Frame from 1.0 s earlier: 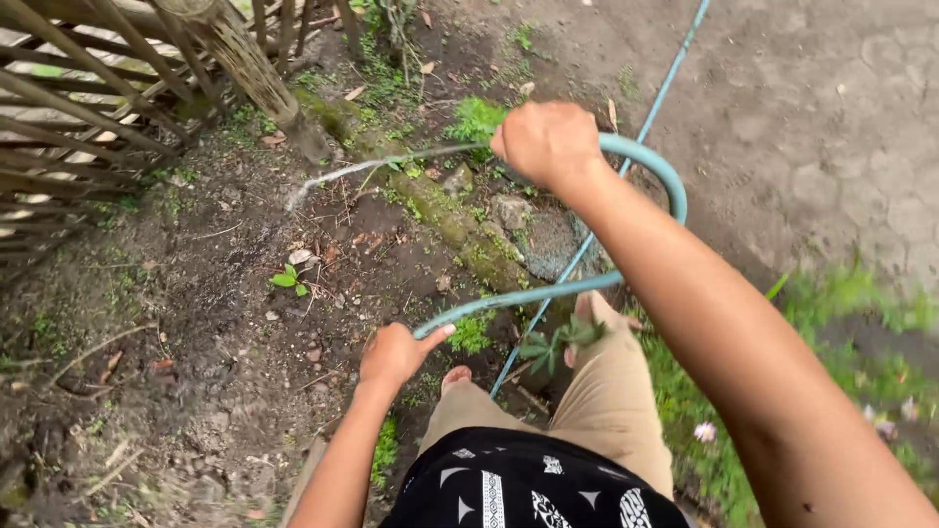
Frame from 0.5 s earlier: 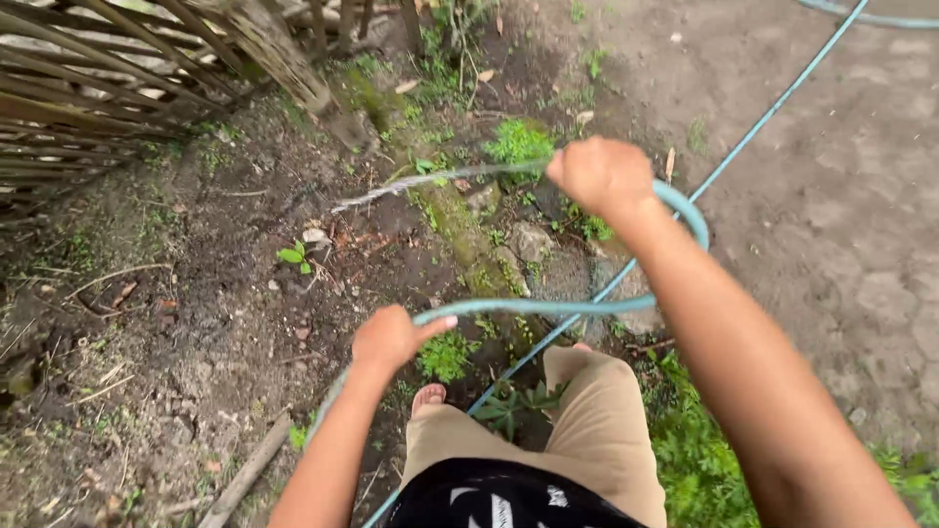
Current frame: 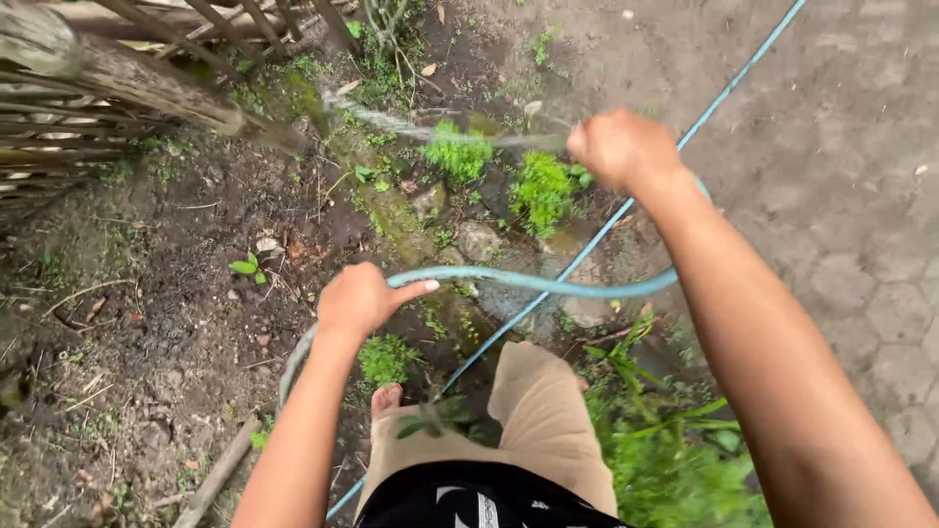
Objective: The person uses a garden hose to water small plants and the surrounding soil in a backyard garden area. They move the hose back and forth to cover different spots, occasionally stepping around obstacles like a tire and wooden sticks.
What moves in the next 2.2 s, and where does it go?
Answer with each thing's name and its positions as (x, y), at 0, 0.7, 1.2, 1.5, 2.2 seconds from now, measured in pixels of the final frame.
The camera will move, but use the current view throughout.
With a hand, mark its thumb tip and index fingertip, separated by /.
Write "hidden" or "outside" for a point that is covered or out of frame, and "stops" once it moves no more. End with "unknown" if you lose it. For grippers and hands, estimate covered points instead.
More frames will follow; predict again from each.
light blue garden hose: (550, 286) (637, 236) (654, 215) (656, 190) (633, 220)
left hand: (441, 291)/(380, 309) (526, 235)/(481, 260) (562, 207)/(507, 227) (543, 207)/(507, 224) (557, 261)/(506, 291)
right hand: (573, 136)/(600, 158) (619, 98)/(638, 120) (643, 122)/(660, 143) (651, 93)/(664, 120) (605, 114)/(619, 119)

